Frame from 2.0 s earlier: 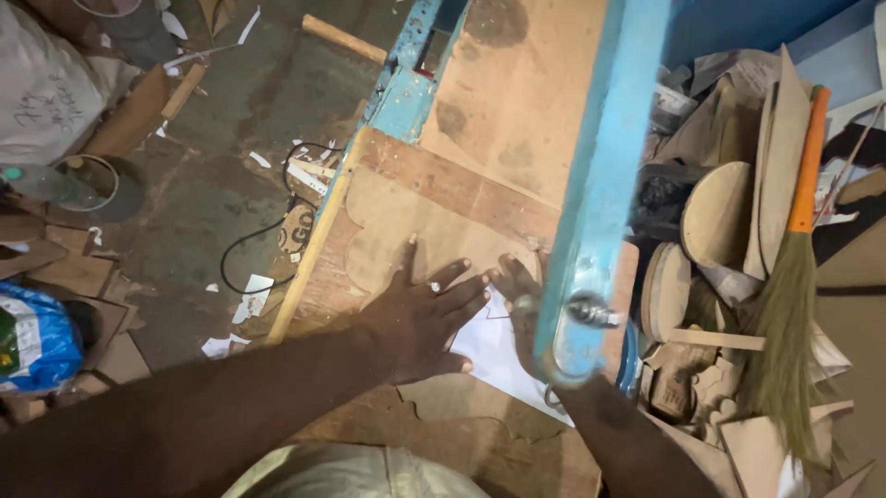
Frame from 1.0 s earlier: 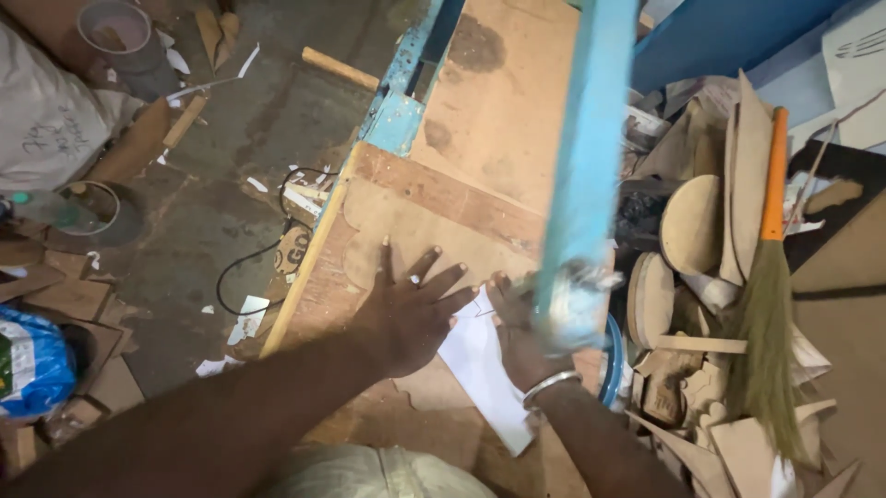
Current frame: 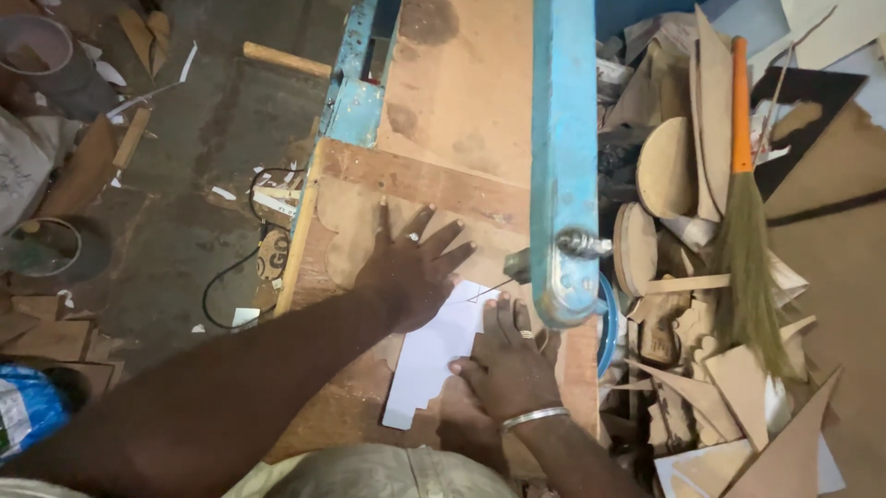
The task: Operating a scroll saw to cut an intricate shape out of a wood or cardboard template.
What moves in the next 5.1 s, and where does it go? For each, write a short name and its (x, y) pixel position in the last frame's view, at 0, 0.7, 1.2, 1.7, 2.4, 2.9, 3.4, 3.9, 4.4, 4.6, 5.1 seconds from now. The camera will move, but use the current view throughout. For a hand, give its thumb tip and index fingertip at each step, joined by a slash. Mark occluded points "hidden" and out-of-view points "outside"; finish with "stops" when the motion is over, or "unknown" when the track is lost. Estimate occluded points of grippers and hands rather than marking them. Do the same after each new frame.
right hand: (455, 365)/(485, 314) (452, 366)/(483, 312) (446, 369)/(483, 317) (450, 367)/(490, 312) (448, 364)/(496, 307) (448, 364)/(491, 300) (450, 365)/(489, 297) (452, 365)/(491, 301) (457, 362)/(490, 294) stops

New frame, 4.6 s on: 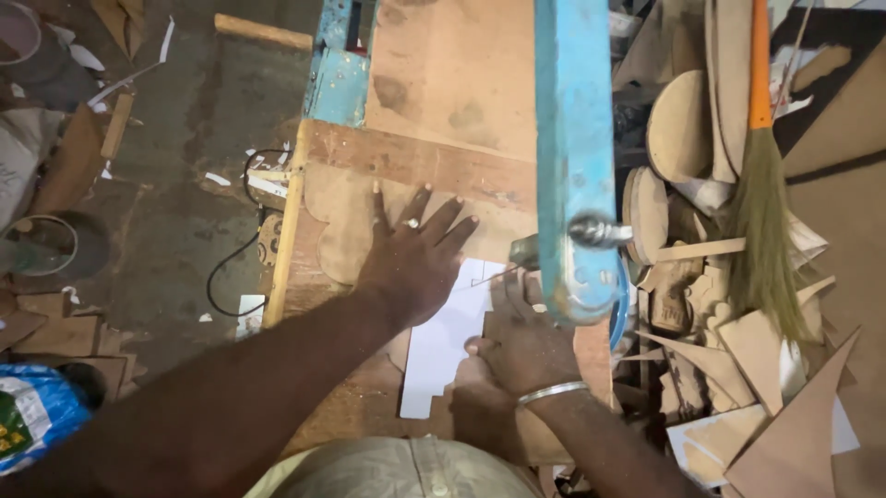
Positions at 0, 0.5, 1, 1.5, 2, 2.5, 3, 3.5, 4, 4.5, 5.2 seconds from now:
scalloped wooden board with white paper template: (451, 314) (451, 314) (454, 309) (467, 295) (479, 270) (469, 266) stops
left hand: (457, 262)/(471, 217) (456, 262)/(469, 217) (456, 260)/(467, 215) (459, 261)/(465, 214) (462, 260)/(462, 209) (460, 288)/(459, 214) (458, 283)/(460, 212) stops
right hand: (473, 345)/(497, 280) (474, 338)/(495, 274) (482, 318)/(501, 265) (503, 289)/(499, 241) (511, 246)/(490, 212) (517, 233)/(509, 197) (513, 244)/(484, 213) stops

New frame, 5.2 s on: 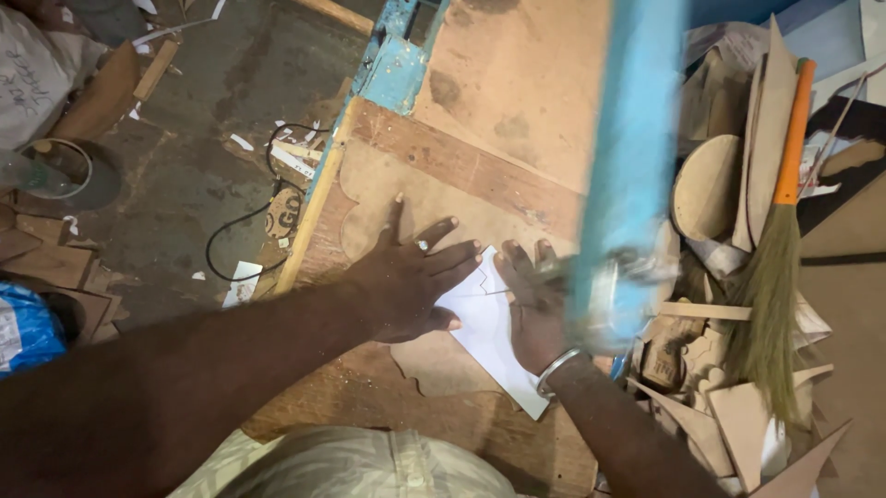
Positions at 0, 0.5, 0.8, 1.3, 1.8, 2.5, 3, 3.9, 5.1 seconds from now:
left hand: (454, 328)/(477, 258) (454, 328)/(477, 259) (454, 329)/(479, 259) (455, 324)/(479, 259) (456, 322)/(483, 260) (453, 321)/(481, 263) (450, 320)/(480, 266) (452, 317)/(483, 273) (485, 263)/(504, 224)
right hand: (517, 299)/(495, 261) (520, 298)/(497, 259) (520, 301)/(498, 257) (519, 306)/(500, 258) (522, 307)/(504, 263) (518, 311)/(509, 267) (517, 314)/(513, 268) (514, 321)/(517, 271) (511, 316)/(521, 273)

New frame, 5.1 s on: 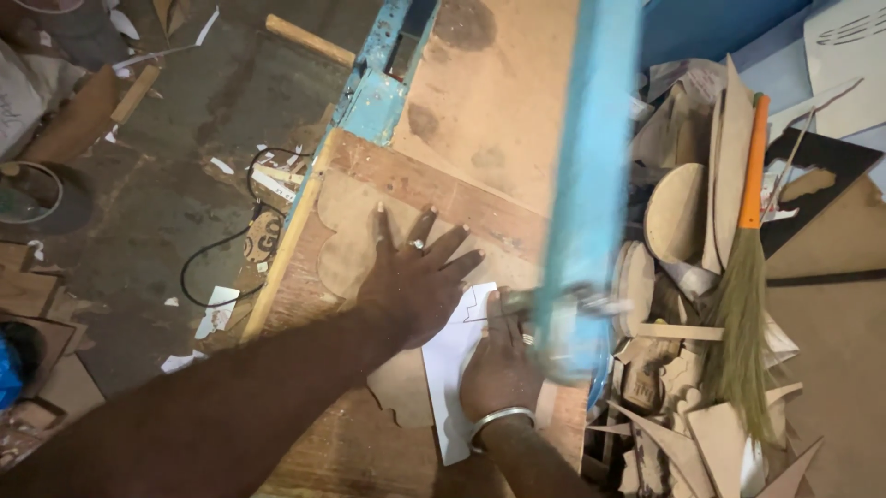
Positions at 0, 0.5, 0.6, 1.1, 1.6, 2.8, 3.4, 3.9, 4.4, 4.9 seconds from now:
left hand: (461, 289)/(476, 249) (461, 290)/(476, 246) (462, 289)/(476, 246) (462, 291)/(480, 248) (463, 291)/(481, 247) (465, 288)/(483, 245) (470, 284)/(485, 244) (471, 283)/(486, 241) (475, 278)/(486, 238) (475, 276)/(488, 236)
right hand: (489, 340)/(496, 296) (488, 340)/(500, 288) (488, 342)/(498, 294) (487, 341)/(500, 294) (484, 347)/(500, 297) (484, 342)/(507, 296) (481, 345)/(503, 300) (478, 348)/(501, 301) (476, 348)/(492, 321) (477, 345)/(496, 312)

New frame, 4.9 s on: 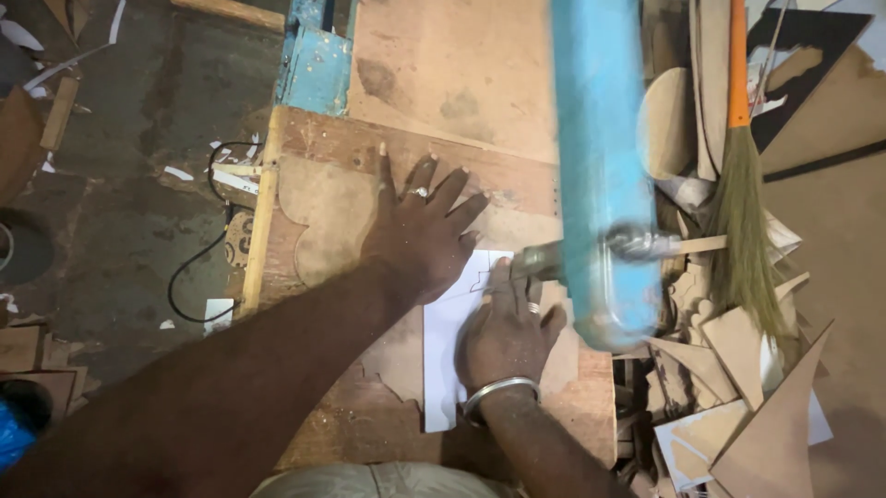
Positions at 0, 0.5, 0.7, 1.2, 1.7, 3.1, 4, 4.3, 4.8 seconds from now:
right hand: (488, 308)/(502, 270) (483, 300)/(501, 260) (471, 324)/(500, 283) (443, 404)/(498, 289) (435, 401)/(494, 287) (430, 399)/(495, 288) (435, 400)/(496, 286) (440, 397)/(499, 286) (450, 397)/(496, 284)

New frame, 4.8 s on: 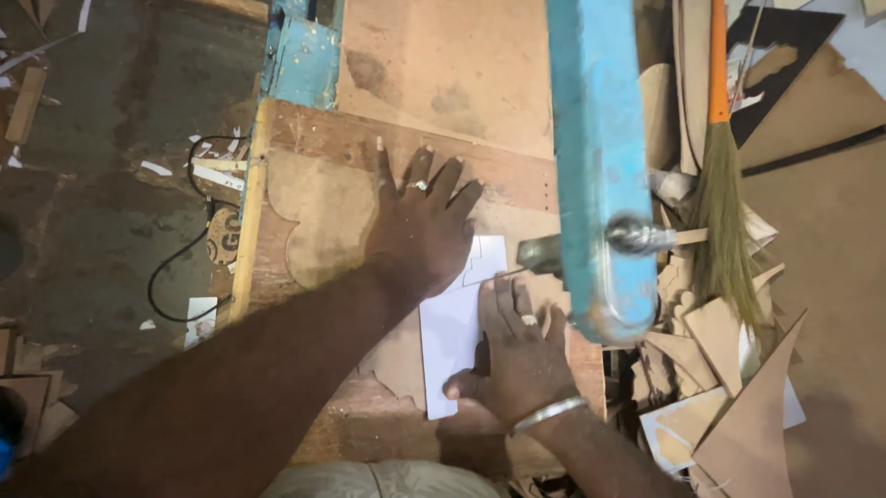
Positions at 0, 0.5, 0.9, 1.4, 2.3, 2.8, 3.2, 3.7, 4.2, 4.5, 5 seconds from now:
left hand: (470, 226)/(472, 180) (471, 229)/(475, 182) (472, 229)/(474, 182) (474, 226)/(474, 180) (475, 228)/(474, 179) (477, 230)/(474, 181) (476, 234)/(473, 185) (475, 247)/(481, 192) (478, 249)/(486, 200) (473, 253)/(489, 205) (472, 256)/(487, 216)
right hand: (448, 392)/(492, 279) (453, 391)/(491, 276) (456, 391)/(490, 272) (461, 391)/(491, 273) (467, 388)/(493, 271) (476, 382)/(491, 268) (479, 383)/(486, 263) (480, 383)/(481, 267) (487, 384)/(477, 262) (489, 381)/(479, 264) (499, 373)/(486, 258)

